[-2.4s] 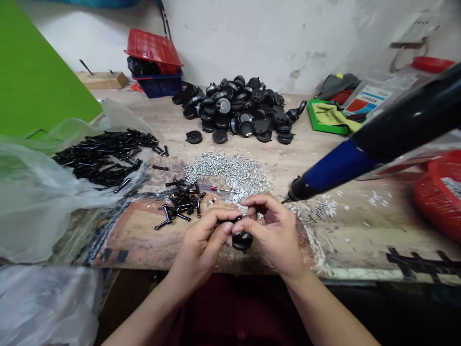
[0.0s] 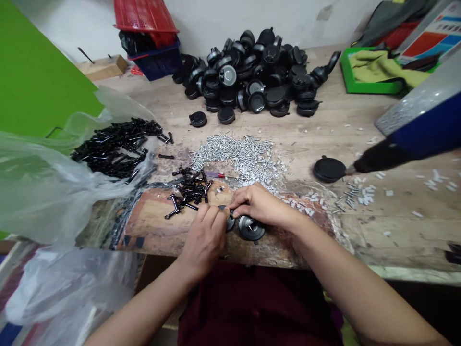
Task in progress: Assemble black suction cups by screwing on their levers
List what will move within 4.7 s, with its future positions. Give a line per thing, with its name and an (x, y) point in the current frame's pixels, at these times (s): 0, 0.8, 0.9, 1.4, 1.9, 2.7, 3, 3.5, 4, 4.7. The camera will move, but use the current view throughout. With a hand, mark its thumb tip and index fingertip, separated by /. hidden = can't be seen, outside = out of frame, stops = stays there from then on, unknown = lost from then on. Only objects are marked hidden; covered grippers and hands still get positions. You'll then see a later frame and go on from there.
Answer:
black suction cup with lever: (226, 218) (225, 219) (224, 219) (225, 218) (225, 218) (225, 218) (225, 218) (224, 219) (225, 218) (232, 236)
left hand: (225, 219)/(229, 225) (222, 220)/(225, 226) (221, 219)/(225, 222) (224, 218)/(228, 223) (224, 220)/(228, 224) (223, 219)/(226, 216) (224, 219)/(229, 215) (224, 221)/(227, 215) (223, 220)/(227, 220) (212, 235)/(219, 223)
right hand: (232, 214)/(225, 214) (231, 216)/(224, 215) (231, 214)/(225, 214) (231, 214)/(226, 216) (231, 215)/(226, 215) (231, 215)/(225, 213) (231, 215)/(226, 215) (231, 214)/(225, 212) (232, 208)/(224, 208) (219, 263)/(224, 211)

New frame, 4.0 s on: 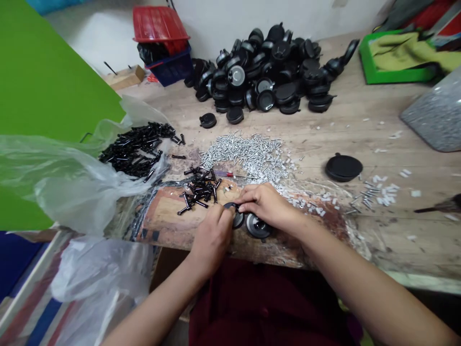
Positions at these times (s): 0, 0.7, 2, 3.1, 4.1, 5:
black suction cup with lever: (233, 215) (238, 231) (249, 228) (267, 182) (266, 191) (265, 206)
left hand: (231, 217)/(235, 218) (219, 230)/(226, 218) (234, 226)/(234, 211) (245, 168)/(245, 173) (260, 188)/(269, 184) (257, 202)/(270, 199)
right hand: (240, 206)/(232, 205) (225, 255)/(230, 207) (247, 254)/(246, 212) (278, 183)/(271, 167) (281, 190)/(272, 173) (283, 198)/(263, 185)

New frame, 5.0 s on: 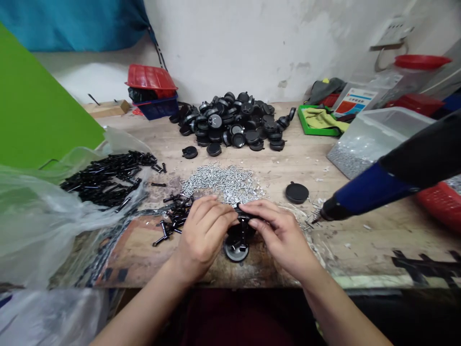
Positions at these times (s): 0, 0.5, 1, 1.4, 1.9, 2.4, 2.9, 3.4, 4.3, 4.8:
black suction cup with lever: (238, 226) (238, 225) (237, 226) (232, 225) (223, 212) (230, 196) (220, 211) (217, 224) (219, 228) (222, 230)
left hand: (232, 223)/(241, 220) (231, 226)/(240, 216) (229, 223)/(235, 218) (221, 221)/(221, 218) (196, 230)/(200, 228) (184, 234)/(192, 226) (198, 228)/(199, 226) (211, 220)/(216, 216) (211, 228)/(213, 216) (231, 256)/(223, 215)
right hand: (252, 219)/(236, 209) (248, 221)/(243, 205) (247, 220)/(239, 206) (240, 215)/(223, 209) (231, 210)/(214, 204) (242, 194)/(235, 181) (231, 207)/(226, 194) (230, 218)/(220, 205) (229, 223)/(222, 208) (230, 223)/(225, 208)

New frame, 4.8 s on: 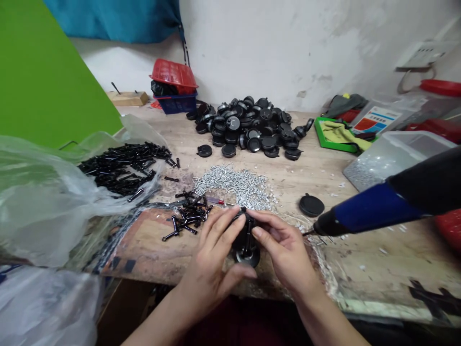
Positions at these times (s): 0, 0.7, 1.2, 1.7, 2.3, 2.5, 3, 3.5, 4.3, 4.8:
black suction cup with lever: (243, 234) (199, 215) (199, 219) (195, 220) (206, 225) (213, 230) (248, 244) (267, 254) (263, 292) (261, 296)
left hand: (251, 262)/(247, 218) (202, 214)/(204, 211) (204, 216)/(205, 213) (200, 217)/(200, 215) (219, 226)/(214, 210) (229, 233)/(219, 210) (267, 251)/(256, 224) (286, 264)/(272, 238) (278, 299)/(274, 289) (278, 300)/(272, 292)
right hand: (251, 228)/(249, 212) (219, 184)/(217, 187) (214, 185)/(215, 189) (216, 183)/(212, 187) (220, 211)/(214, 216) (230, 217)/(219, 221) (265, 233)/(263, 237) (371, 248)/outside unknown

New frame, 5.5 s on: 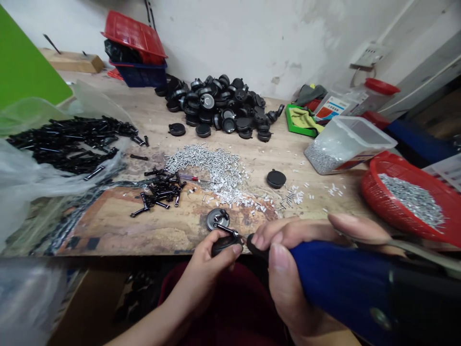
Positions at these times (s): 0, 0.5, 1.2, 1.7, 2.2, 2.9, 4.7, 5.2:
black suction cup with lever: (227, 245) (228, 245) (229, 247) (228, 257) (220, 253) (219, 251) hidden hidden
blue and black electric screwdriver: (385, 293) (386, 291) (380, 291) (370, 260) (359, 203) (349, 152) stops
left hand: (240, 244)/(235, 246) (243, 242)/(235, 245) (245, 246)/(235, 248) (246, 259)/(238, 257) (237, 257)/(231, 250) (234, 257)/(230, 242) unknown
right hand: (267, 248)/(337, 219) (269, 252)/(335, 223) (265, 255)/(324, 226) (265, 253)/(296, 226) unknown

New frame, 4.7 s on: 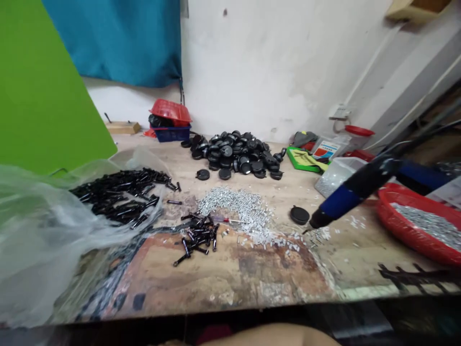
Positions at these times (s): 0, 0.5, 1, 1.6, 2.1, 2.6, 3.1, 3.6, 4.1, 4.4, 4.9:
black suction cup: (225, 174) (225, 174) (226, 173) (228, 176) (238, 237) (233, 272) (233, 269) (238, 264) stops
black suction cup: hidden hidden (247, 161) (247, 167) (271, 237) (264, 267) stops

